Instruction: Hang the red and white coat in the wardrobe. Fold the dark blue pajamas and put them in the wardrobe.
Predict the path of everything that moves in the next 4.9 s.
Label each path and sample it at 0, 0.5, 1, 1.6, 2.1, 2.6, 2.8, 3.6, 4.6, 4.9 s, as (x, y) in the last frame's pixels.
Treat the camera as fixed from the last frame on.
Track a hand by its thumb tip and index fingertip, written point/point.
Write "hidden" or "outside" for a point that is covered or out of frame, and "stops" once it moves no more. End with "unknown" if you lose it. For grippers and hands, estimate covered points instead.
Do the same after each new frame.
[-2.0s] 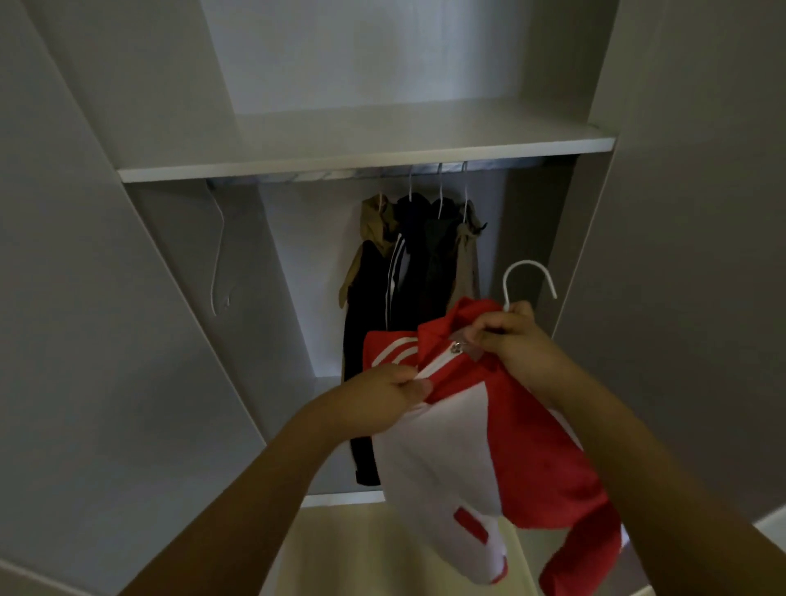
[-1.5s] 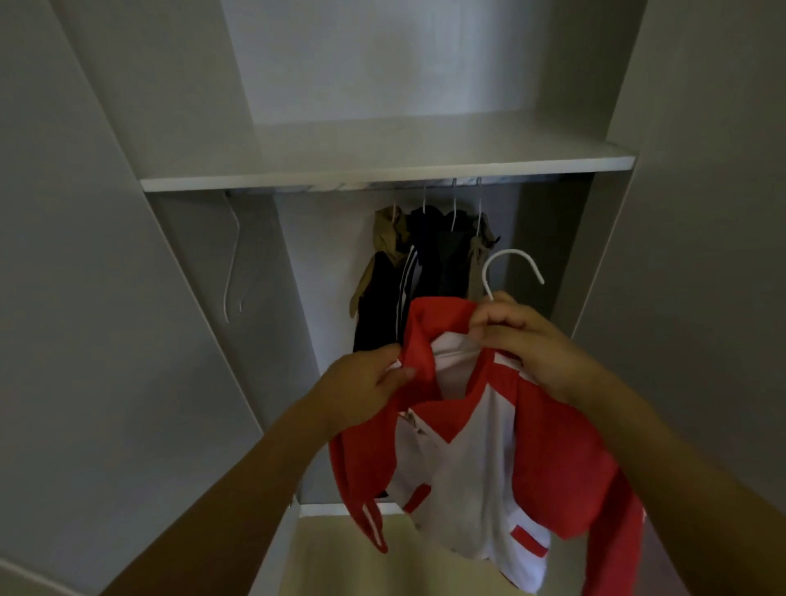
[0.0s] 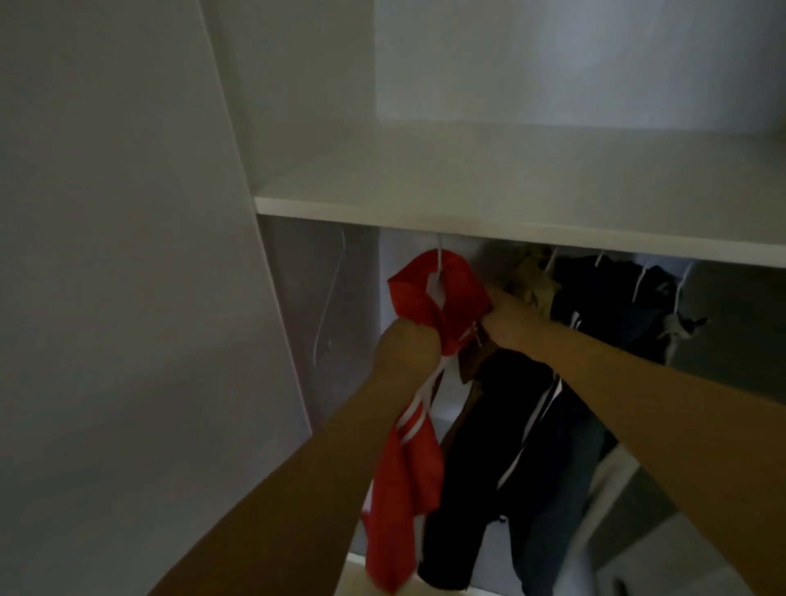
red and white coat: hidden hidden (477, 380) (447, 387) (447, 387) hidden hidden hidden hidden hidden
white clothes hanger: hidden hidden (495, 259) (529, 269) hidden hidden hidden hidden hidden hidden

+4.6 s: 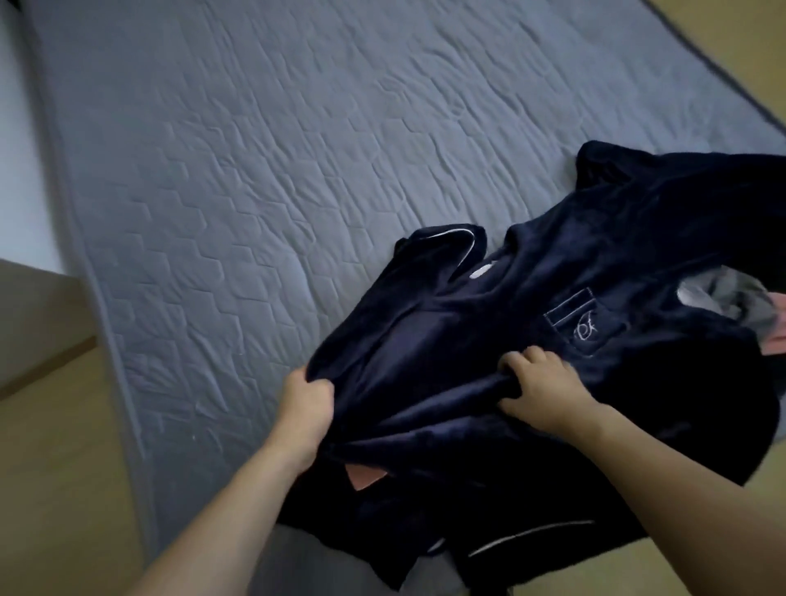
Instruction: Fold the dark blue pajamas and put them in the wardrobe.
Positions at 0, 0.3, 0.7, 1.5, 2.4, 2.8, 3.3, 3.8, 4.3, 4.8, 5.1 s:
dark blue pajama top: (540, 369) (384, 444) (333, 479) (298, 481) outside outside (268, 461) (286, 404) (253, 340) (297, 331) (284, 337)
left hand: (325, 389)/(346, 377) (158, 509)/(152, 520) (254, 437)/(220, 409) (249, 444)/(244, 432) outside outside (244, 422)/(231, 375) (218, 351)/(220, 313) (165, 284)/(153, 280) (268, 327)/(248, 305) (248, 313)/(234, 299)
right hand: (499, 401)/(500, 357) (337, 493)/(335, 482) (376, 361)/(376, 316) (288, 337)/(306, 327) (154, 350)/(167, 338) (127, 426)/(140, 415) (334, 274)/(333, 309) (363, 279)/(379, 273) (311, 191)/(299, 174) (340, 293)/(344, 280) (311, 274)/(340, 256)

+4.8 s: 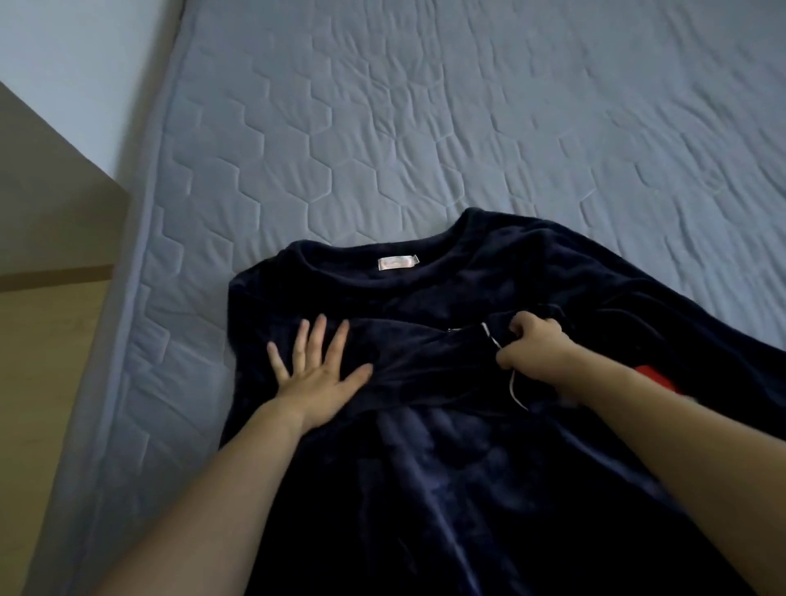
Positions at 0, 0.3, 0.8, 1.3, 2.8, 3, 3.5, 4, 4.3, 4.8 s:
dark blue pajama top: (448, 412) (443, 418) (444, 435) (451, 429) outside (737, 403) (550, 474) (460, 450) (448, 449) (471, 431)
left hand: (370, 367)/(345, 321) (356, 337)/(336, 306) (307, 317)/(282, 315) (326, 331)/(294, 292) outside outside (316, 326)/(353, 321) (332, 327)/(312, 320) (215, 341)/(208, 346) (424, 305)/(410, 268)
right hand: (502, 364)/(508, 347) (485, 322)/(521, 310) (561, 328)/(572, 346) (563, 329)/(566, 350) outside outside (574, 202)/(542, 233) (596, 340)/(622, 316) (603, 348)/(593, 317) (637, 362)/(640, 337)

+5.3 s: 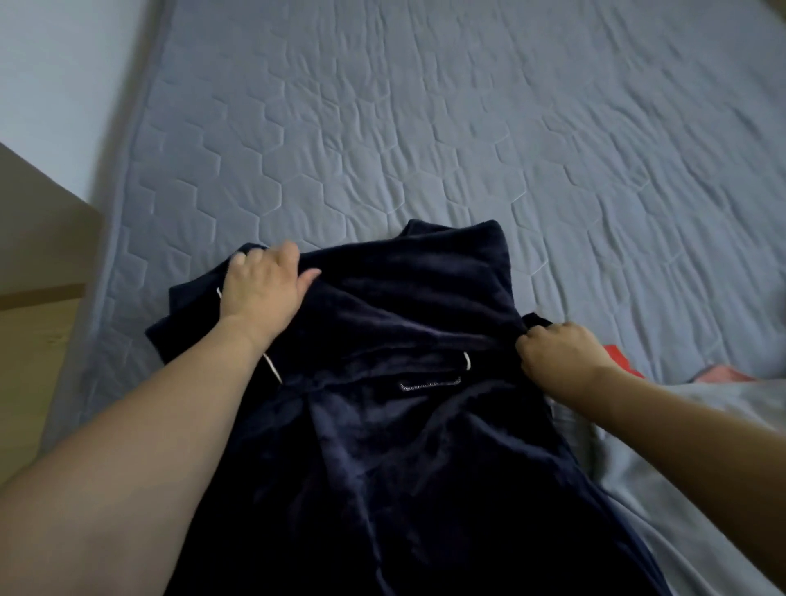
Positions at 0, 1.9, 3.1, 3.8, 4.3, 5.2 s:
dark blue pajama top: (381, 418) (303, 428) (251, 433) (220, 496) (219, 487) (319, 397)
left hand: (312, 271)/(278, 264) outside/(22, 400) (47, 506)/(60, 527) (28, 518)/(29, 520) (28, 563)/(63, 560) (263, 365)/(254, 369)
right hand: (521, 353)/(524, 351) (626, 334)/(594, 335) (421, 350)/(444, 340) (240, 356)/(243, 338) (198, 478)/(208, 423) (363, 418)/(408, 386)

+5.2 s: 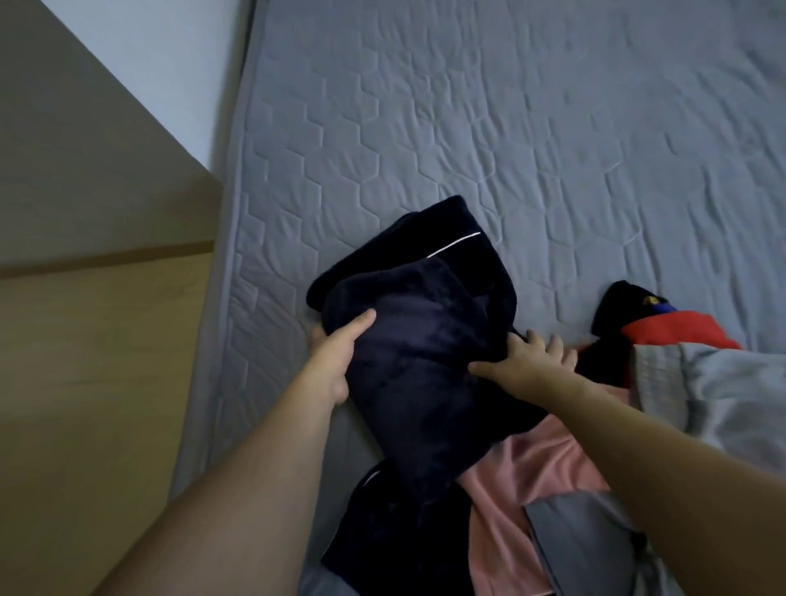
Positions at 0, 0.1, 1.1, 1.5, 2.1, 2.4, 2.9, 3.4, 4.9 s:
dark blue pajama top: (424, 344) (419, 353) (273, 519) hidden hidden hidden hidden hidden hidden
left hand: (384, 312)/(364, 319) (378, 318)/(367, 314) (179, 501)/(191, 529) unknown
right hand: (465, 364)/(499, 342) (472, 357)/(487, 349) (317, 406)/(348, 408) unknown

